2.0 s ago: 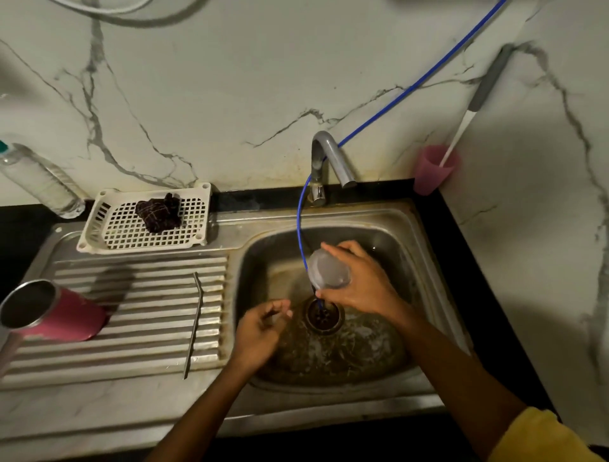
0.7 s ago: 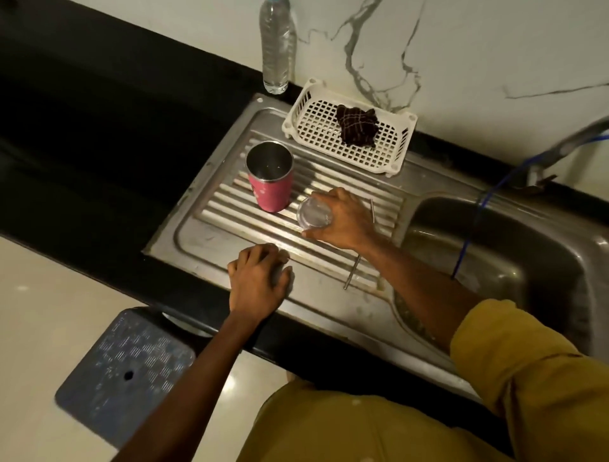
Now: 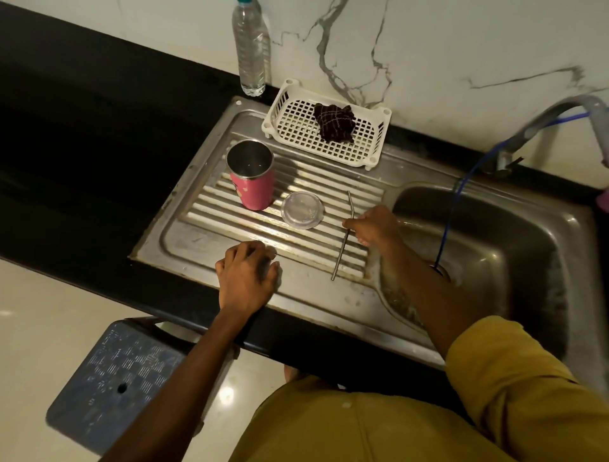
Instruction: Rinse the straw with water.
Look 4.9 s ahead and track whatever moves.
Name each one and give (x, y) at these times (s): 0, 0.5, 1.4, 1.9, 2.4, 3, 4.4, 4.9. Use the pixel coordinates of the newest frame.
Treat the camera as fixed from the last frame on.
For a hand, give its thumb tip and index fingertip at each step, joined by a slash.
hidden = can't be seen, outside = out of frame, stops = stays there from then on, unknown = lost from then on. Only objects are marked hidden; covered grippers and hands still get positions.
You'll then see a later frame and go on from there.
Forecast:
bent metal straw: (345, 237) (394, 251) (511, 247) (510, 238) (522, 229) (524, 226) (534, 221) (524, 216)
metal tap handle: (508, 165) (508, 165) (508, 165) (517, 163) (525, 161) (541, 158) (541, 158) (504, 157)
left hand: (276, 265)/(274, 253) (335, 281)/(339, 276) (515, 230)/(513, 228) (517, 208)/(532, 202) (540, 197)/(544, 198) (553, 205)/(557, 200) (527, 211)/(546, 207) (535, 207)/(539, 206)
right hand: (344, 224)/(358, 229) (402, 236)/(403, 242) (520, 258)/(519, 263) (523, 170)/(523, 164) (518, 162)/(526, 168) (522, 194)/(517, 184) (546, 191)/(543, 186) (509, 178)/(510, 173)

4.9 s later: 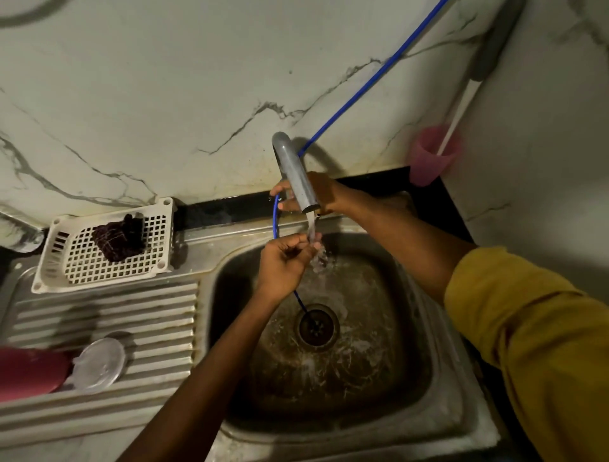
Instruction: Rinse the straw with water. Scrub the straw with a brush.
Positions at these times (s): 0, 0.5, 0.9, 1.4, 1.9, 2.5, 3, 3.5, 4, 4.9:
bent metal straw: (318, 253) (290, 265) (294, 299) (304, 266) (328, 264) (303, 271) (273, 343) (266, 349) (237, 331) (219, 314)
grey and white bottle brush: (474, 84) (474, 84) (474, 84) (474, 80) (500, 41) (408, 253) (271, 343) (276, 322) (323, 338) (325, 351)
left hand: (315, 246)/(319, 242) (293, 263)/(296, 253) (297, 273)/(300, 276) (296, 290)/(312, 280) (310, 284)/(317, 261) (281, 289)/(288, 276) (252, 355)/(264, 357) (236, 370)/(244, 375) (206, 369)/(216, 378) (202, 355)/(212, 359)
right hand: (303, 211)/(306, 202) (299, 215)/(301, 205) (408, 191)/(407, 180) (442, 118)/(459, 120) (484, 64)/(478, 76) (397, 274)/(389, 271) (291, 344)/(284, 327) (297, 329)/(302, 328) (327, 337)/(315, 333) (325, 366)/(332, 330)

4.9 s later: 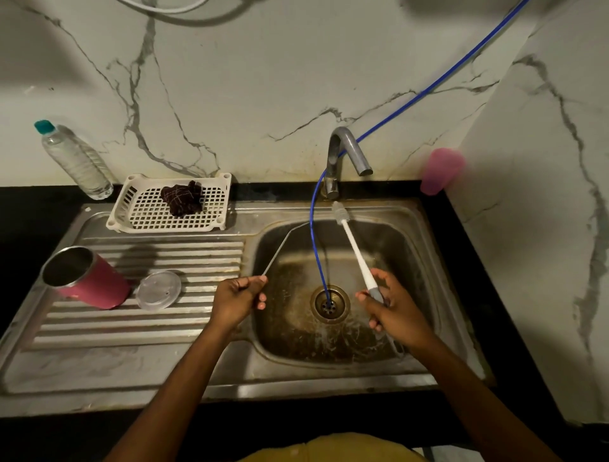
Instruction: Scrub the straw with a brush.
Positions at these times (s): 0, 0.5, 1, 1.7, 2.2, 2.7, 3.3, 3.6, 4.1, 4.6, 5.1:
bent metal straw: (280, 249) (286, 240) (287, 246) (287, 239) (289, 251) (297, 251) (290, 240) (290, 237) (292, 238) (281, 247) (280, 250)
grey and white bottle brush: (366, 273) (321, 308) (336, 280) (331, 302) (371, 257) (372, 262) (366, 270) (374, 263) (333, 296) (339, 280) (344, 278)
left hand: (262, 278)/(269, 283) (256, 278)/(269, 281) (259, 273)/(273, 279) (259, 269)/(275, 275) (264, 270)/(279, 275) (269, 274)/(283, 278) (266, 271)/(273, 270) (265, 268)/(269, 264) (264, 275)/(273, 275) (265, 266)/(271, 264) (261, 269)/(268, 267)
right hand: (359, 295)/(366, 270) (333, 322)/(325, 300) (350, 293)/(343, 275) (342, 315)/(335, 289) (379, 270)/(376, 251) (378, 277)/(375, 262) (371, 282)/(368, 276) (378, 278)/(374, 274) (345, 307)/(340, 290) (347, 291)/(345, 279) (351, 289)/(350, 277)

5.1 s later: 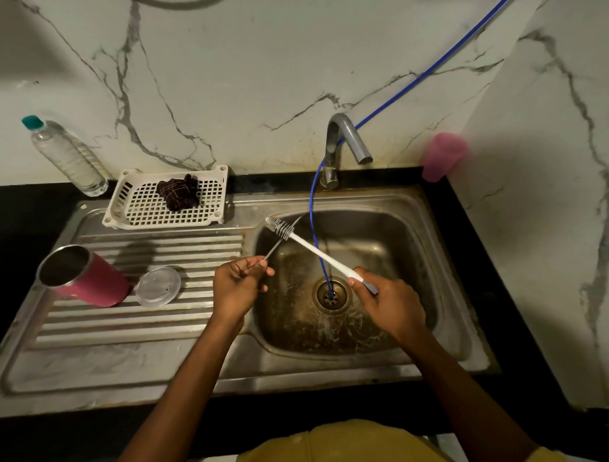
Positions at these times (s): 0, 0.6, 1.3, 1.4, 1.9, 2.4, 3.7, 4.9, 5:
bent metal straw: (279, 243) (286, 239) (285, 230) (286, 230) (288, 230) (291, 244) (285, 249) (293, 246) (292, 243)
grey and white bottle brush: (344, 270) (351, 267) (365, 257) (347, 275) (348, 271) (362, 259) (349, 273) (381, 259) (383, 258)
left hand: (260, 263)/(267, 261) (260, 266)/(268, 263) (260, 265)/(272, 267) (261, 265)/(273, 267) (264, 262)/(278, 266) (270, 272)/(281, 278) (264, 273)/(267, 269) stops
right hand: (353, 280)/(351, 268) (365, 279)/(364, 265) (377, 274)/(369, 271) (362, 288)/(353, 282) (356, 280)/(357, 264) (367, 266)/(370, 263) (357, 281)/(356, 271) (386, 269)/(384, 267) (390, 269)/(385, 268)

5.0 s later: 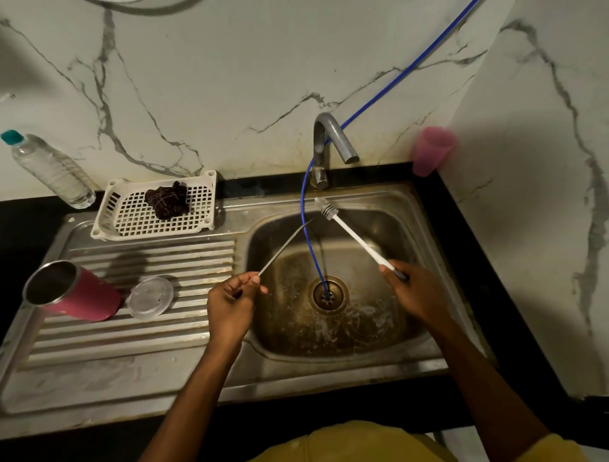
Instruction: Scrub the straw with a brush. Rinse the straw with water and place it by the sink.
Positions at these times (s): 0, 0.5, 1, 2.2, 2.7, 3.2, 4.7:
bent metal straw: (284, 247) (299, 240) (332, 228) (367, 200) (345, 206) (344, 216) (357, 204)
grey and white bottle brush: (376, 256) (399, 255) (459, 143) (458, 93) (462, 90) stops
left hand: (255, 278)/(260, 273) (268, 265)/(272, 261) (308, 234)/(311, 232) (343, 190)/(347, 189) (322, 196)/(329, 197) (322, 206)/(326, 206) (351, 182)/(359, 181)
right hand: (383, 268)/(379, 267) (416, 251)/(388, 248) (447, 132)/(446, 140) (455, 74)/(477, 76) unknown

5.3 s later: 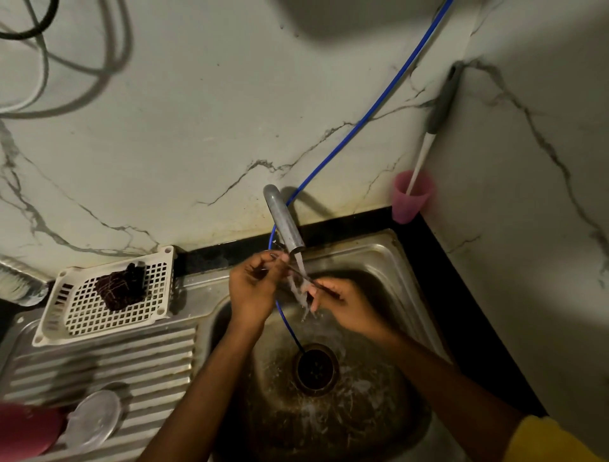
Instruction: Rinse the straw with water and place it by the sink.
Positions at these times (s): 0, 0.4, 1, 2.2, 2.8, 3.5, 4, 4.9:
bent metal straw: (301, 274) (281, 276) (290, 288) (318, 281) (296, 300) (228, 361) (168, 399) (156, 401)
left hand: (284, 259)/(288, 257) (238, 283)/(240, 284) (294, 292)/(293, 277) (306, 290)/(312, 278) (273, 320)/(278, 313) (197, 450)/(207, 433) outside outside/(120, 461)
right hand: (310, 291)/(305, 299) (319, 279)/(310, 267) (289, 277)/(286, 275) (288, 243)/(289, 244) (321, 286)/(315, 278) (274, 312)/(272, 317) (170, 350)/(180, 351) (147, 341)/(147, 341)

